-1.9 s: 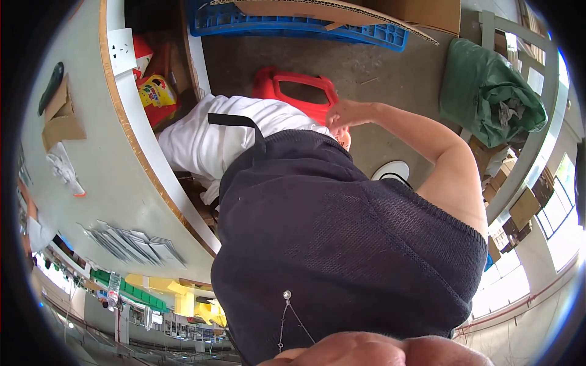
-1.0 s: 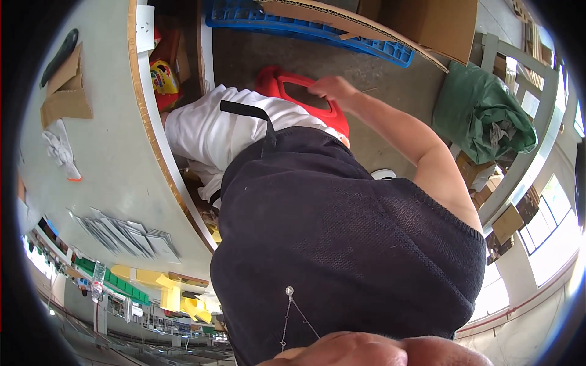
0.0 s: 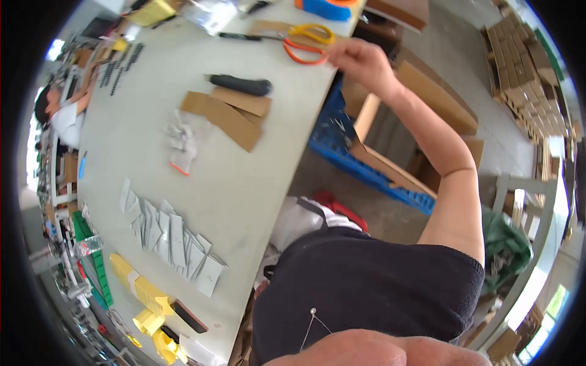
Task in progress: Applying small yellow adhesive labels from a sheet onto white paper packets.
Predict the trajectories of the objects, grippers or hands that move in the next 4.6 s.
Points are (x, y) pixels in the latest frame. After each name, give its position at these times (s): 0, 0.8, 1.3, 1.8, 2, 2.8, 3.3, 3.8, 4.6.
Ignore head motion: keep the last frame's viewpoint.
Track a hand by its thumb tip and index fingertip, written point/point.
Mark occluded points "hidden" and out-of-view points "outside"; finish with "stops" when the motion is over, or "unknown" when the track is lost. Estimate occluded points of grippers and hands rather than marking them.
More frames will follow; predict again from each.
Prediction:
clear glass bottle: hidden hidden (222, 273) (238, 333) (244, 351) (254, 348) (259, 346) (263, 347) (280, 356)
round silver bottle lid: hidden hidden (202, 255) hidden hidden hidden hidden (238, 351) hidden
left hand: (253, 314)/(258, 315) (269, 285)/(276, 286) (249, 268)/(205, 282) (245, 317)/(221, 327) (246, 336)/(230, 347) (259, 341)/(243, 348) (265, 342)/(248, 349) (264, 347)/(254, 352) (278, 353)/(268, 365)
right hand: (330, 68)/(321, 61) outside (222, 256)/(181, 267) (236, 343)/(225, 346) (240, 360)/(232, 363) outside outside/(252, 363) (245, 355)/(239, 350) (204, 329)/(211, 326)

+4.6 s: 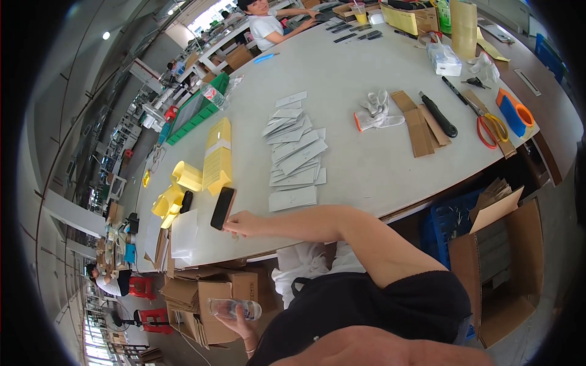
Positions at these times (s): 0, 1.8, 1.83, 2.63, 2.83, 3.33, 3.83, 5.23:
clear glass bottle: (234, 309) (240, 299) (240, 299) (242, 288) (245, 284) (255, 276) (243, 255) (239, 236)
left hand: (238, 306)/(216, 302) (250, 300)/(232, 291) (250, 300)/(232, 290) (254, 290)/(234, 278) (259, 287)/(239, 273) (269, 282)/(252, 264) (267, 265)/(250, 232) (258, 248)/(226, 209)
right hand: (225, 226)/(229, 233) (226, 221)/(230, 228) (226, 220)/(230, 228) (228, 223)/(230, 230) (228, 226)/(234, 232) (229, 226)/(233, 232) (230, 225)/(236, 232) (243, 225)/(244, 230)

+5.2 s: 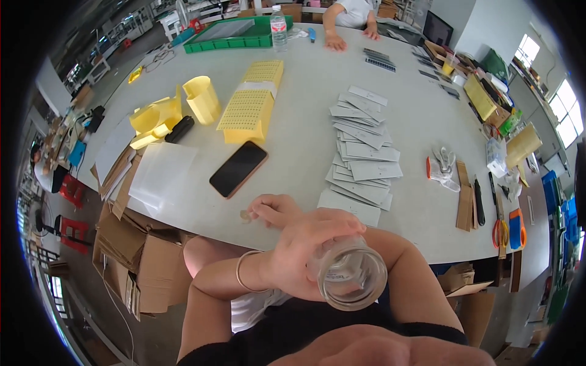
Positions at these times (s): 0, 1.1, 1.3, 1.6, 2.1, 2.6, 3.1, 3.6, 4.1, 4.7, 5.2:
clear glass bottle: (346, 267) (351, 286) (351, 290) (351, 290) (335, 290) (312, 287) (297, 300) (286, 306) (269, 324) (295, 304) (251, 232)
left hand: (358, 286)/(352, 226) (364, 281)/(365, 243) (363, 282)/(364, 250) (363, 281)/(364, 250) (348, 270)/(342, 253) (325, 262)/(319, 268) (309, 280)/(306, 301) (309, 263)/outside (296, 266)/outside (310, 300)/(292, 266) (279, 245)/(249, 204)
right hand: (255, 207)/(251, 213) (252, 206)/(247, 209) (259, 213)/(250, 208) (268, 215)/(258, 207) (266, 217)/(257, 212) (264, 223)/(255, 218) (257, 219)/(249, 215) (254, 212)/(245, 208) (255, 206)/(247, 211) (257, 208)/(251, 208) (263, 180)/(253, 187)

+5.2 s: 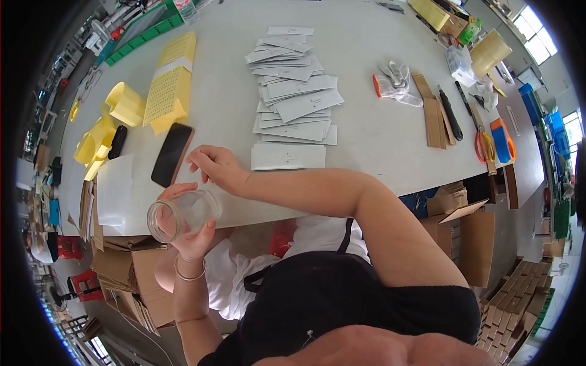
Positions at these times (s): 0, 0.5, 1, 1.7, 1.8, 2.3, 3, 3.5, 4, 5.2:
clear glass bottle: (185, 215) (194, 203) (195, 202) (193, 203) (193, 203) (191, 202) (194, 201) (199, 215) (206, 237) (120, 283)
left hand: (217, 220)/(174, 188) (215, 210)/(172, 181) (216, 213)/(172, 183) (216, 212)/(172, 186) (217, 211)/(171, 186) (212, 211)/(170, 190) (221, 206)/(175, 192) (241, 219)/(191, 171) (242, 231)/(152, 175) (157, 227)/(69, 294)

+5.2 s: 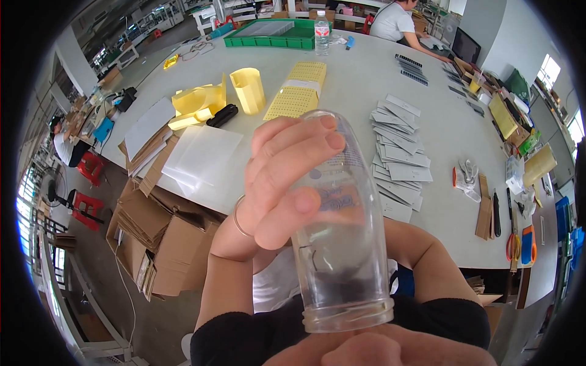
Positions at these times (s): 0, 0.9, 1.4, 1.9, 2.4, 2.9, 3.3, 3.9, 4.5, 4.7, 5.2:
clear glass bottle: (337, 224) (305, 223) (330, 230) (350, 224) (360, 217) (370, 214) (365, 209) (357, 205) (323, 196) (319, 194) (342, 200)
left hand: (365, 202)/(338, 198) (347, 197)/(267, 216) (325, 196)/(315, 168) (361, 209)/(348, 151) (367, 197)/(353, 139) (372, 199)/(364, 151) (374, 198)/(361, 149) (354, 196)/(344, 158) (352, 177)/(302, 177) (358, 177)/(308, 174) (356, 187)/(339, 157)
right hand: (318, 175)/(307, 182) (321, 174)/(310, 180) (320, 174)/(309, 178) (309, 177)/(304, 176) (310, 181)/(302, 181) (306, 195)/(303, 182) (300, 206)/(303, 177) (313, 176)/(299, 176) (318, 175)/(307, 181) stops

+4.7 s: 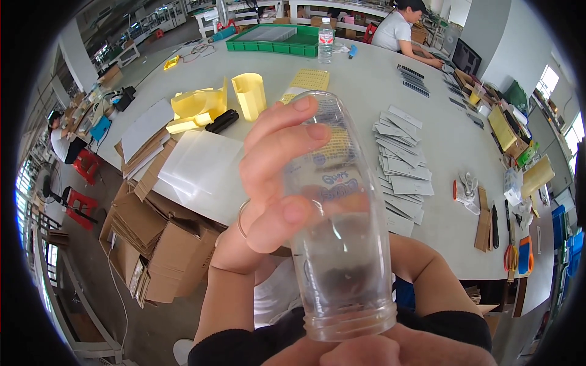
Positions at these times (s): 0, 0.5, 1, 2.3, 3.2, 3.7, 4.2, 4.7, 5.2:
clear glass bottle: (338, 218) (358, 222) (375, 236) (355, 224) (335, 223) (357, 225) (365, 169) (385, 137) (371, 102)
round silver bottle lid: hidden hidden hidden hidden hidden hidden hidden (325, 208) (333, 193)
left hand: (370, 196)/(345, 207) (369, 207)/(361, 179) (390, 221)/(378, 174) (381, 208)/(365, 205) (371, 191)/(318, 218) (376, 214)/(356, 197) (374, 201)/(364, 121) (379, 183)/(365, 97) (388, 146)/(358, 78)
right hand: (319, 187)/(308, 193) (319, 187)/(306, 190) (306, 186)/(300, 182) (315, 191)/(305, 193) (321, 189)/(310, 193) (319, 189)/(306, 191) (313, 194)/(305, 197) (323, 187)/(314, 197) (336, 179)/(320, 183)

